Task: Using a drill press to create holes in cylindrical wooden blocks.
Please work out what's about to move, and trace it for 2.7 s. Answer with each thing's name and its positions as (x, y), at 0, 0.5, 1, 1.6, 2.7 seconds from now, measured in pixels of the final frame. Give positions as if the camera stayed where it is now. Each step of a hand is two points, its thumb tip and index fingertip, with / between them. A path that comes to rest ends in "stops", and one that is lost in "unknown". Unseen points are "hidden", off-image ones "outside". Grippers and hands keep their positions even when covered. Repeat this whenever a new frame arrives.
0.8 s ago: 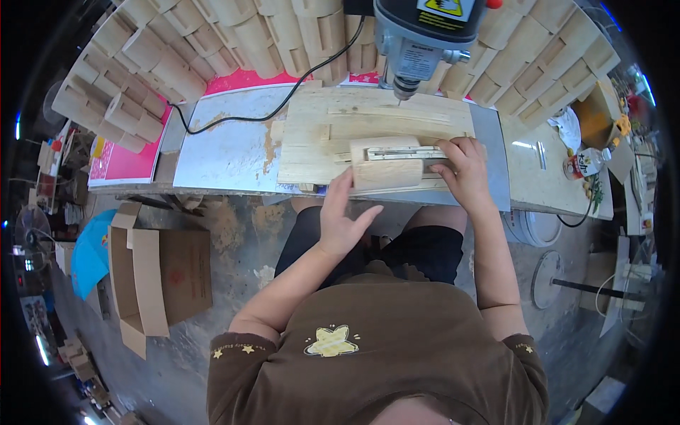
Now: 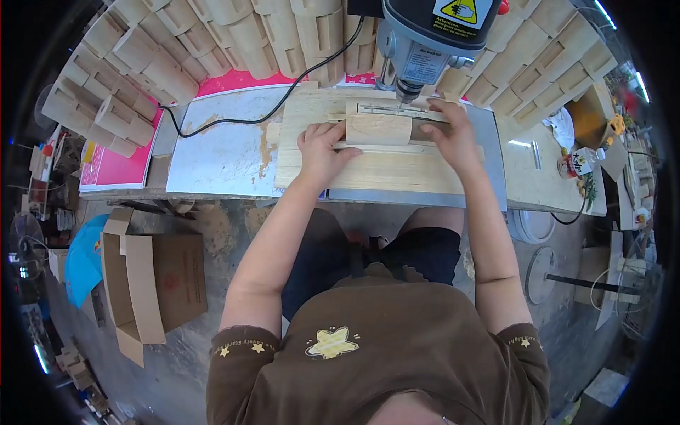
cylindrical wooden block: (378, 127) (378, 128) (377, 130) (376, 128) (396, 129)
wooden drilling jig: (404, 132) (405, 133) (403, 134) (401, 133) (419, 135)
drill press feed lever with red knob: (499, 13) (496, 23) (478, 80) (479, 87) (465, 93)
left hand: (356, 154)/(349, 124) (355, 155)/(347, 127) (354, 154)/(350, 126) (352, 155)/(349, 128) (373, 153)/(365, 130)
right hand: (425, 125)/(432, 101) outside (489, 96)/(486, 92) (476, 104)/(476, 107) (453, 116)/(452, 112)

